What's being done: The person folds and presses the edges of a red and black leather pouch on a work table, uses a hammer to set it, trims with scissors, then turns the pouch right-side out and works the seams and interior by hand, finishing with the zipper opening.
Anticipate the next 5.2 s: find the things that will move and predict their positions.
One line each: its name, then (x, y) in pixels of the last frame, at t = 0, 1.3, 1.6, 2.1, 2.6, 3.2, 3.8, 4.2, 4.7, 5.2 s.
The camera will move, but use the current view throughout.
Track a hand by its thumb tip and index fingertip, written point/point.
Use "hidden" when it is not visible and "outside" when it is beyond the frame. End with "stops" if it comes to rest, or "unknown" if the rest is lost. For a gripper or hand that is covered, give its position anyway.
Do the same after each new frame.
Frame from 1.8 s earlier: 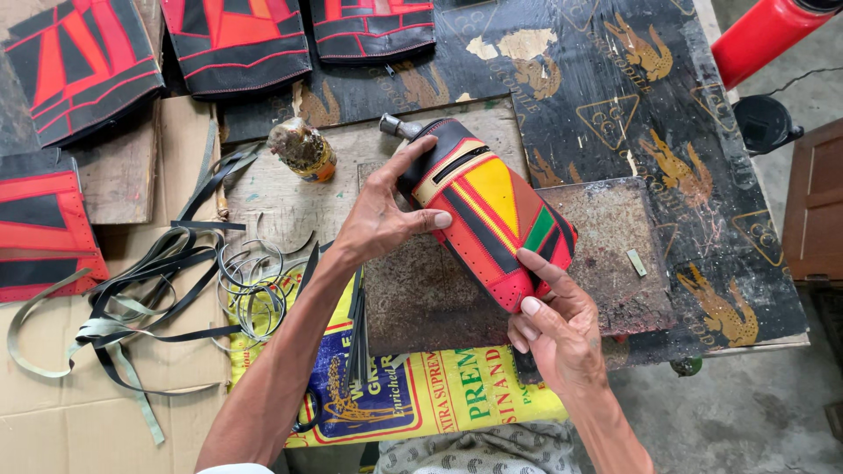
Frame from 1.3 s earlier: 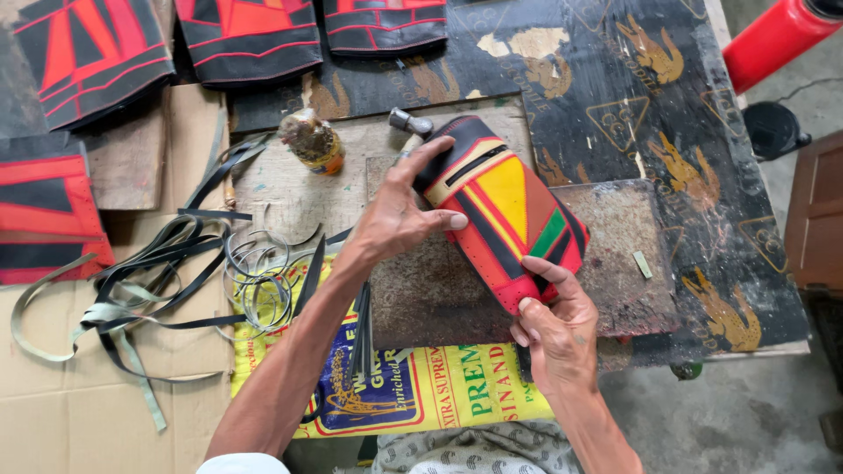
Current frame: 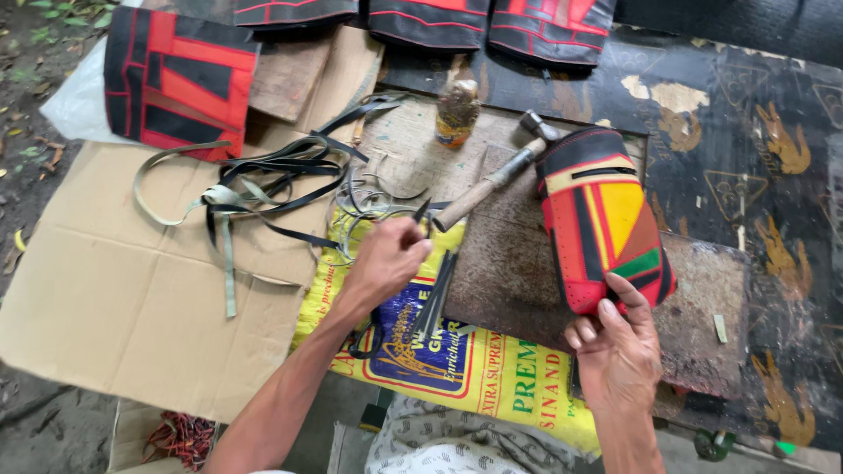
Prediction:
red and black patchwork leather pouch: (603, 221) (579, 229) (579, 228) (580, 229) (578, 228) (588, 220) (592, 212) (575, 206) (571, 207) (584, 201)
short black leather strip: hidden (540, 310) (541, 309) (541, 309) (545, 306) (550, 302) (564, 290) (582, 286) (592, 284) (601, 280)
left hand: (428, 241)/(420, 242) (532, 322)/(536, 324) (535, 322)/(537, 325) (535, 321)/(538, 325) (534, 321)/(536, 322) (533, 325)/(531, 330) (546, 309)/(544, 310) (564, 308)/(563, 306) (569, 299)/(563, 299) (588, 291)/(582, 289)
right hand: (606, 308)/(613, 279) (559, 315)/(562, 288) (560, 315)/(563, 288) (559, 314)/(563, 289) (548, 309)/(561, 291) (574, 284)/(590, 271) (597, 277)/(617, 260) (617, 269)/(630, 258) (632, 268)/(633, 259) (636, 263)/(647, 255)

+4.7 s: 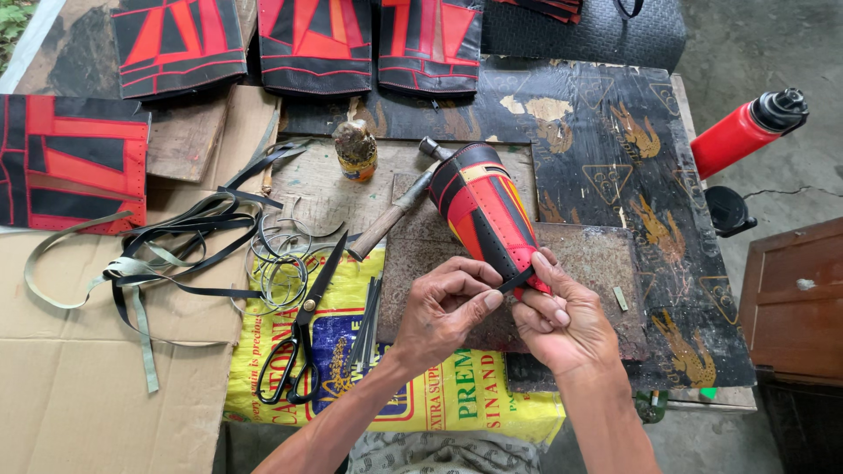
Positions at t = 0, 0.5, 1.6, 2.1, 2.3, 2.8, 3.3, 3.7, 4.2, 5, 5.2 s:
red and black patchwork leather pouch: (486, 215) (494, 208) (508, 230) (515, 231) (514, 231) (502, 224) (495, 215) (493, 222) (478, 245) (474, 239) (483, 248)
short black leather strip: (516, 280) (523, 275) (551, 276) hidden hidden hidden hidden hidden hidden (514, 304) (516, 280)
left hand: (496, 299)/(493, 300) (512, 287)/(507, 287) (536, 281)/(524, 274) (554, 278)/(540, 268) (552, 273)/(541, 264) (511, 246)/(514, 216) (486, 252)/(505, 202) (475, 268)/(492, 217) (456, 310)/(475, 262) (433, 229)/(414, 167) (436, 203)/(436, 175)
right hand: (548, 259)/(548, 251) (550, 254)/(559, 245) (596, 263)/(601, 274) (602, 269)/(593, 276) (580, 263)/(583, 260) (531, 257)/(576, 244) (506, 254)/(552, 214) (515, 272)/(542, 224) (505, 311)/(518, 280) (553, 279)/(553, 272) (584, 259)/(568, 250)

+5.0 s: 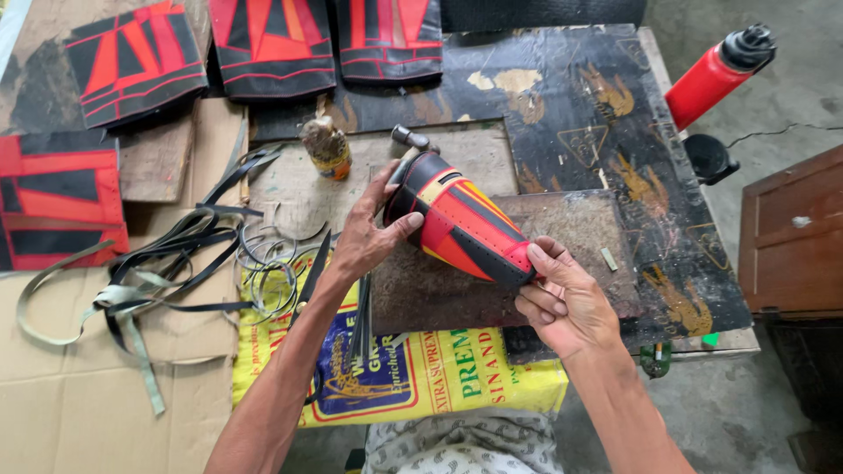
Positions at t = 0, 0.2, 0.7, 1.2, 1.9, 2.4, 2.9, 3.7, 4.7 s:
red and black patchwork leather pouch: (460, 221) (471, 228) (476, 255) (494, 241) (476, 193) stops
large black scissors: (311, 283) (311, 283) (311, 283) (311, 283) (311, 283) (299, 321) (320, 317) (349, 281) (371, 273)
short black leather strip: (507, 279) (507, 256) (517, 264) (555, 270) (476, 241) (476, 241) (476, 252) (476, 249) (480, 244)
left hand: (420, 217)/(393, 158) (420, 191)/(416, 163) (424, 206)/(426, 194) (470, 170)/(463, 136) (341, 275)/(337, 271) (315, 390)/(296, 386) (308, 403)/(303, 381) (320, 330)/(333, 289) (331, 312)/(353, 272)
right hand: (544, 250)/(544, 243) (572, 225)/(555, 219) (547, 244)/(560, 219) (590, 256)/(575, 257) (536, 299)/(527, 280) (493, 222)/(476, 207) (502, 242)/(484, 233) (504, 253)/(476, 242) (487, 251)/(473, 222)

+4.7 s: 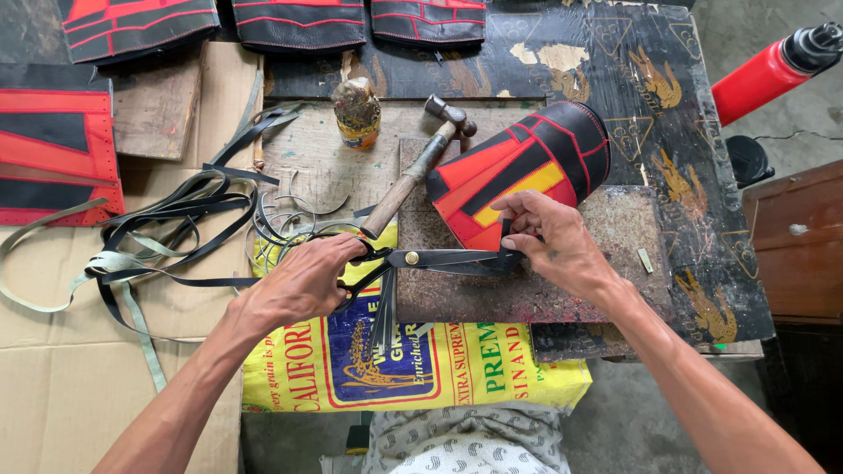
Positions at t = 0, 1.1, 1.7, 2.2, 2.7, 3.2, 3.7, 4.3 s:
large black scissors: (400, 259) (399, 259) (308, 319) (320, 300) (308, 310) stops
short black leather strip: (506, 233) (505, 228) (457, 291) (473, 289) (605, 298) (598, 274) (575, 287) (673, 275)
small pale green leather scrap: (645, 261) (645, 261) (645, 261) (645, 261) (645, 261) hidden hidden (679, 263)
small dark leather scrap: (364, 211) (364, 211) (364, 211) (364, 211) (338, 171) (308, 125) (585, 286) (676, 275)
left hand: (337, 291)/(363, 251) (330, 285)/(351, 264) (276, 373)/(279, 338) (313, 284)/(310, 279) (345, 232)/(340, 218) (286, 146)/(282, 151) (558, 283)/(560, 279) (433, 214)/(428, 206)
right hand: (508, 241)/(497, 208) (506, 234)/(501, 200) (477, 289)/(477, 270) (491, 288)/(488, 277) (618, 292)/(629, 278) (604, 266)/(606, 258) (574, 286)/(572, 275) (690, 271)/(693, 269)

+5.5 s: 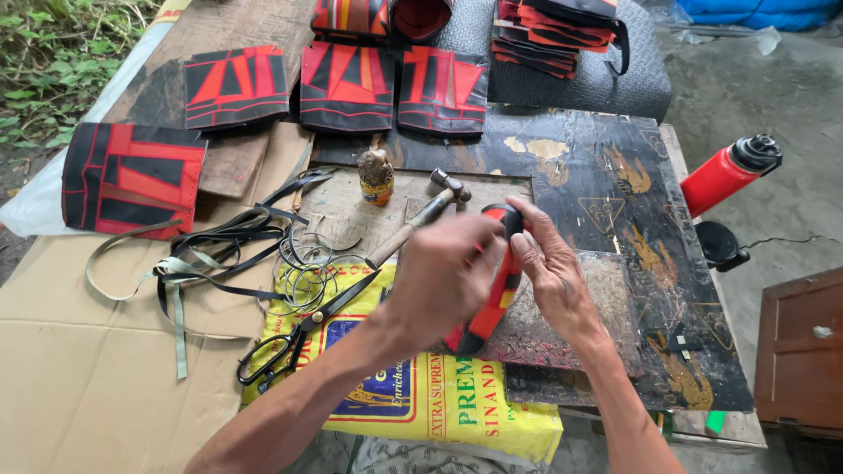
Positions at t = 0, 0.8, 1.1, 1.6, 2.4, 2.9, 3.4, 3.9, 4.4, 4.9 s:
red and black patchwork leather pouch: (487, 279) (481, 306) (482, 307) (484, 306) (486, 304) (488, 300) (485, 302) (487, 296) (489, 296) (489, 289)
left hand: (491, 240)/(493, 227) (494, 256)/(508, 231) (505, 255)/(516, 233) (508, 256)/(520, 237) (512, 257)/(522, 229) (512, 255)/(521, 226) (510, 266)/(522, 228) (508, 264)/(522, 221) (509, 262)/(521, 220) (508, 262)/(517, 216)
right hand: (517, 239)/(509, 203) (524, 260)/(507, 235) (526, 260)/(511, 239) (530, 255)/(511, 240) (531, 255)/(516, 231) (530, 257)/(523, 217) (525, 269)/(519, 219) (529, 267)/(526, 210) (527, 268)/(526, 208) (528, 262)/(524, 251)

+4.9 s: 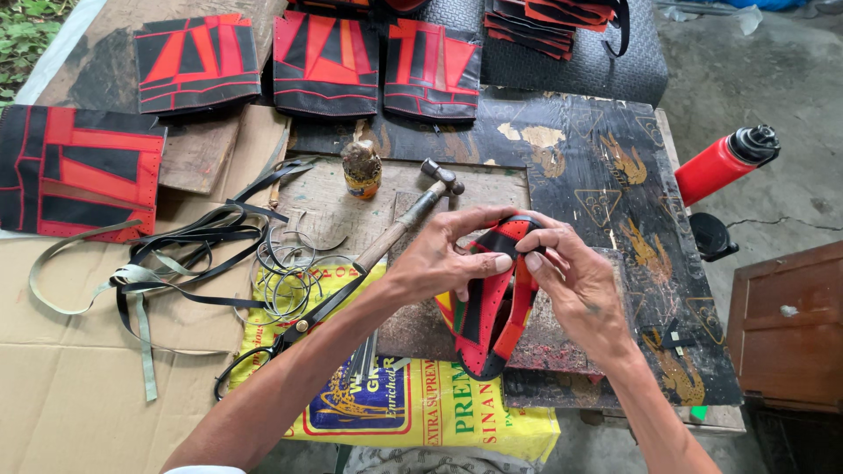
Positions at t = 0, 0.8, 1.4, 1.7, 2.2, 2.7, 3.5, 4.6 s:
left hand: (506, 262)/(513, 212) (506, 268)/(510, 218) (503, 276)/(502, 231) (504, 279)/(504, 231) (505, 278)/(505, 231) (504, 277)/(507, 234) (500, 291)/(506, 265) (498, 296)/(505, 268)
right hand: (526, 262)/(522, 250) (516, 271)/(518, 250) (525, 284)/(519, 251) (519, 286)/(519, 251) (518, 278)/(520, 247) (517, 278)/(523, 244) (516, 291)/(522, 262) (513, 306)/(521, 261)

